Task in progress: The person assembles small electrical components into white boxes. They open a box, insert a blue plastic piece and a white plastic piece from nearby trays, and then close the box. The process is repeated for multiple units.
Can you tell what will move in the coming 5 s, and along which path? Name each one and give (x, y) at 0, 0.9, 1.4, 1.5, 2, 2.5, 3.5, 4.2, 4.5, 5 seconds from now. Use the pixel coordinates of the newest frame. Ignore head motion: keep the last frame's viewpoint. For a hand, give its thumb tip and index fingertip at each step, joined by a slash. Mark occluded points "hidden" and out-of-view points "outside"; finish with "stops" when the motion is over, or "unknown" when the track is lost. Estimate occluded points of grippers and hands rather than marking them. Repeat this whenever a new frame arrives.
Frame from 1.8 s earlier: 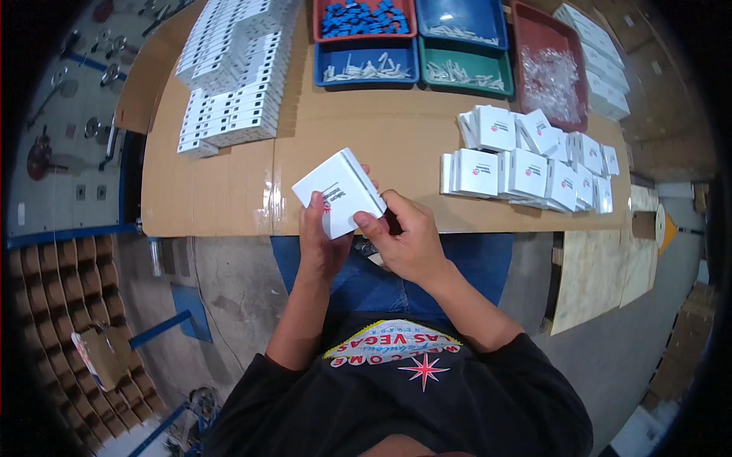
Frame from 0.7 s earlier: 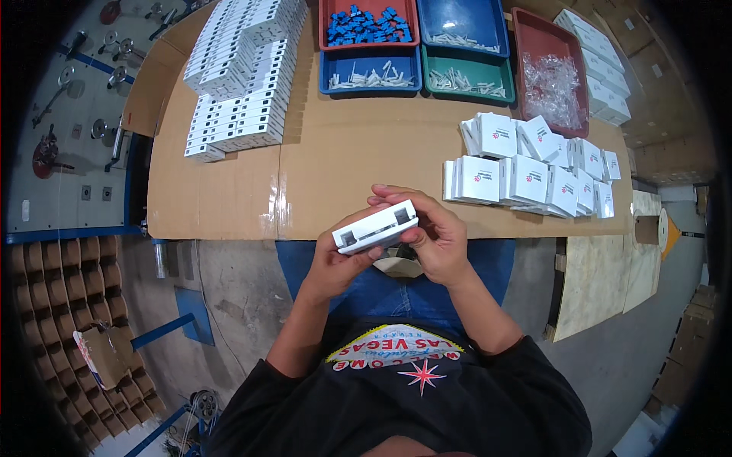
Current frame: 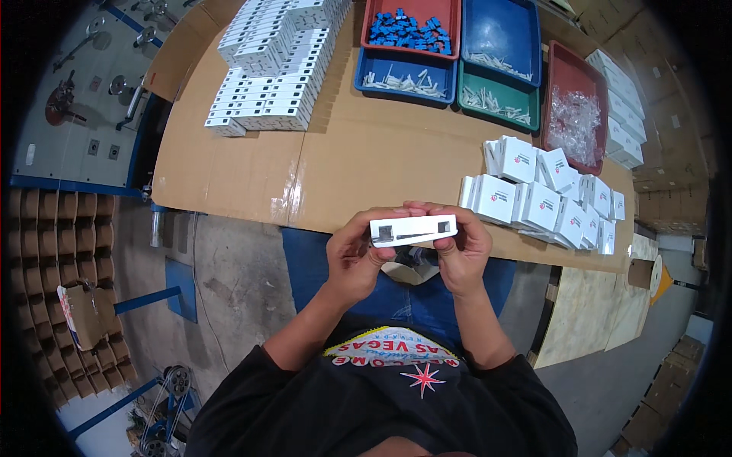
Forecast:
white plastic box base: (413, 227) (411, 232) (413, 234) (413, 232) (395, 229) (389, 223) (381, 206) (353, 179) stops
white box lid with logo: (414, 240) (412, 246) (414, 247) (415, 246) (405, 229) (397, 221) (413, 188) (413, 170) stops
left hand: (393, 254)/(397, 213) (388, 256)/(395, 222) (394, 262)/(397, 221) (396, 262)/(399, 218) (375, 196)/(409, 191) (367, 197)/(404, 197) (353, 182)/(387, 176) (329, 163)/(360, 152) stops
right hand: (434, 243)/(431, 210) (428, 252)/(427, 218) (433, 247)/(428, 221) (433, 245)/(429, 217) (408, 212)/(406, 184) (379, 253)/(379, 206) (388, 210)/(401, 177) (424, 26)/(423, 19) (415, 24)/(413, 18) (414, 33)/(412, 18)

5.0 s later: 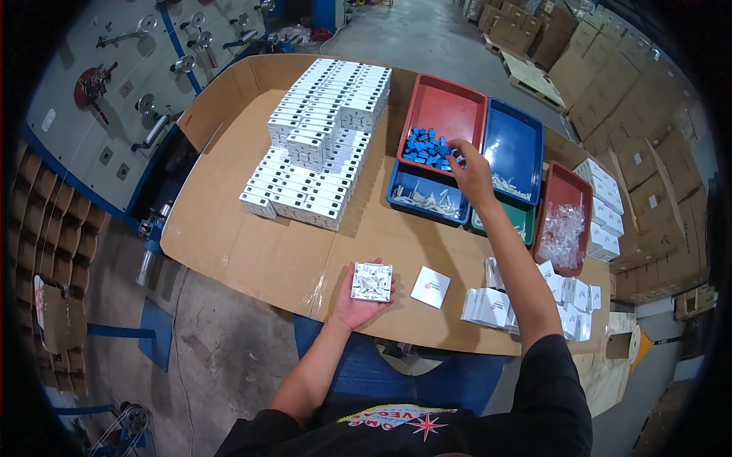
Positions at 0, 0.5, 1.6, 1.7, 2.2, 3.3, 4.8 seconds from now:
white plastic box base: (372, 282) (377, 281) (428, 304) (427, 306) (431, 311) (435, 317) (431, 324)
blue plastic connector: (455, 153) (486, 238) (482, 291) (481, 292) (457, 297) (431, 304) (412, 306)
left hand: (351, 263)/(380, 258) (353, 265)/(383, 257) (396, 280)/(435, 271) (397, 281)/(436, 271) (405, 286)/(441, 277) (408, 292)/(443, 290) (417, 310)/(441, 293)
right hand: (447, 157)/(449, 143) (488, 248)/(488, 229) (478, 308)/(486, 284) (477, 309)/(485, 285) (453, 311)/(460, 285) (433, 318)/(437, 294) (440, 307)/(441, 292)

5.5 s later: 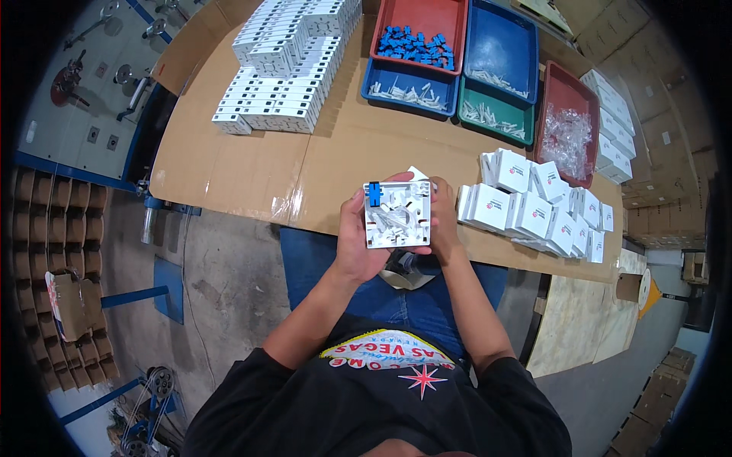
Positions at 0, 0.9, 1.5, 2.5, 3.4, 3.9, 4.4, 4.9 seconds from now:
white box lid with logo: (417, 175) (485, 188) (472, 190) (464, 200) (409, 210) stops
left hand: (357, 186)/(410, 175) (355, 183)/(405, 171) (359, 183)/(402, 172) (365, 184)/(406, 178) (369, 183)/(415, 184) (370, 183)/(414, 185) (370, 183)/(413, 185) (381, 190)/(411, 190)
right hand: (411, 207)/(419, 184) (527, 194)/(487, 154) (512, 187)/(466, 157) (500, 212)/(456, 161) (414, 248)/(411, 190) (412, 249)/(407, 196) stops

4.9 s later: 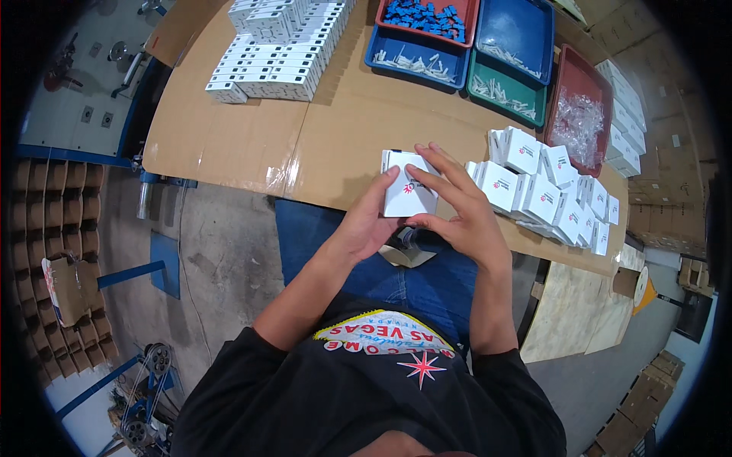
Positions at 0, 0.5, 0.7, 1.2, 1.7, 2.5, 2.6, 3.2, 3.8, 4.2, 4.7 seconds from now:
white plastic box base: (406, 181) (407, 179) (407, 177) (412, 179) (387, 176) (410, 182) (424, 197) (436, 204) (438, 208) (437, 209) (438, 214)
white box lid with logo: (409, 186) (409, 186) (407, 184) (412, 192) (388, 187) (410, 202) (423, 213) (438, 216) (439, 219) stops
left hand: (384, 161)/(416, 163) (401, 179)/(409, 167) (392, 174)/(402, 164) (396, 185)/(400, 171) (373, 174)/(377, 170) (404, 206)/(389, 184) (420, 220)/(404, 195) (428, 227)/(425, 197) (429, 233)/(427, 197) (426, 233)/(424, 200) (427, 240)/(427, 205)
right hand: (414, 225)/(410, 168) (410, 224)/(409, 171) (408, 211)/(428, 158) (416, 201)/(425, 198) (394, 215)/(417, 213) (444, 198)/(439, 184) (478, 191)/(446, 197) (494, 186)/(457, 195) (497, 192)/(458, 200) (494, 192)/(457, 200) (493, 196)/(456, 200)

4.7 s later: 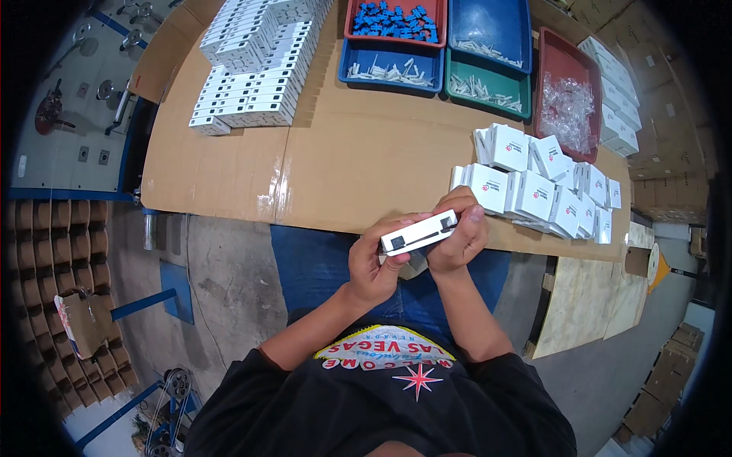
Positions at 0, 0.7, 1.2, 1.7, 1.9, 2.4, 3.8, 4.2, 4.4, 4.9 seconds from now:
white plastic box base: (419, 231) (417, 233) (418, 230) (415, 229) (413, 231) (393, 223) (371, 219) (351, 231) (354, 224) (364, 220)
white box lid with logo: (421, 241) (420, 245) (421, 240) (415, 239) (414, 242) (395, 235) (378, 227) (359, 237) (364, 227) (375, 224)
left hand: (409, 258)/(406, 223) (408, 259)/(404, 225) (409, 252)/(405, 220) (401, 252)/(399, 222) (402, 257)/(401, 225) (330, 203)/(368, 213) (306, 217)/(350, 200) (267, 212)/(330, 216) (288, 200)/(342, 208) (372, 214)/(375, 195)
right hand: (474, 206)/(438, 213) (475, 209)/(439, 217) (474, 203)/(440, 215) (467, 203)/(436, 216) (469, 206)/(435, 217) (444, 210)/(425, 220) (426, 205)/(409, 209) (400, 213)/(394, 221) (411, 196)/(404, 213) (396, 175)/(397, 180)

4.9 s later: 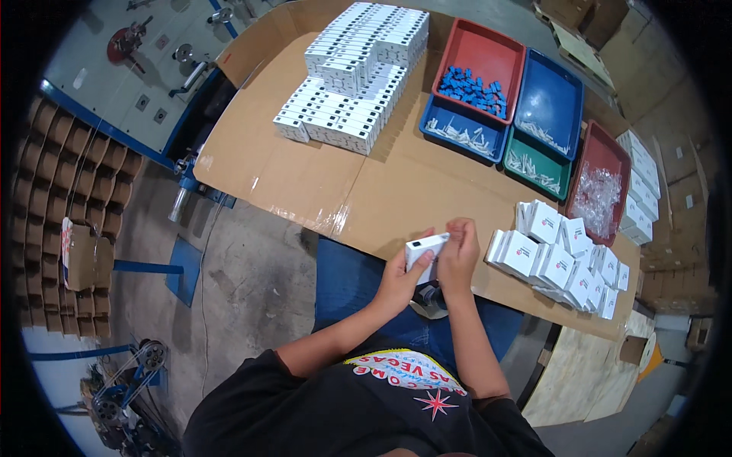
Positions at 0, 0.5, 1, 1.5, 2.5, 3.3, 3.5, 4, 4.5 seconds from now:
white plastic box base: (428, 251) (407, 232) (410, 139) (392, 57) stops
white box lid with logo: (424, 260) (421, 224) (428, 138) (405, 57) hidden hidden hidden hidden hidden
white plastic box with logo: (519, 252) (519, 252) (519, 252) (519, 252) (519, 252) (519, 252) (519, 252) (515, 251) (473, 257)
left hand: (426, 251)/(429, 237) (384, 242)/(396, 222) (422, 266)/(423, 274) (418, 262)/(419, 276) (416, 259)/(417, 273) (408, 256)/(410, 269) (406, 254)/(408, 266) (411, 256)/(415, 262) (468, 261)/(471, 226)
right hand: (454, 223)/(451, 228) (417, 239)/(420, 221) (436, 142)/(444, 135) (420, 66)/(429, 61) (410, 63)/(419, 59) (527, 239)/(530, 217) (507, 264)/(509, 230) (503, 268)/(511, 228) (463, 292)/(496, 232)

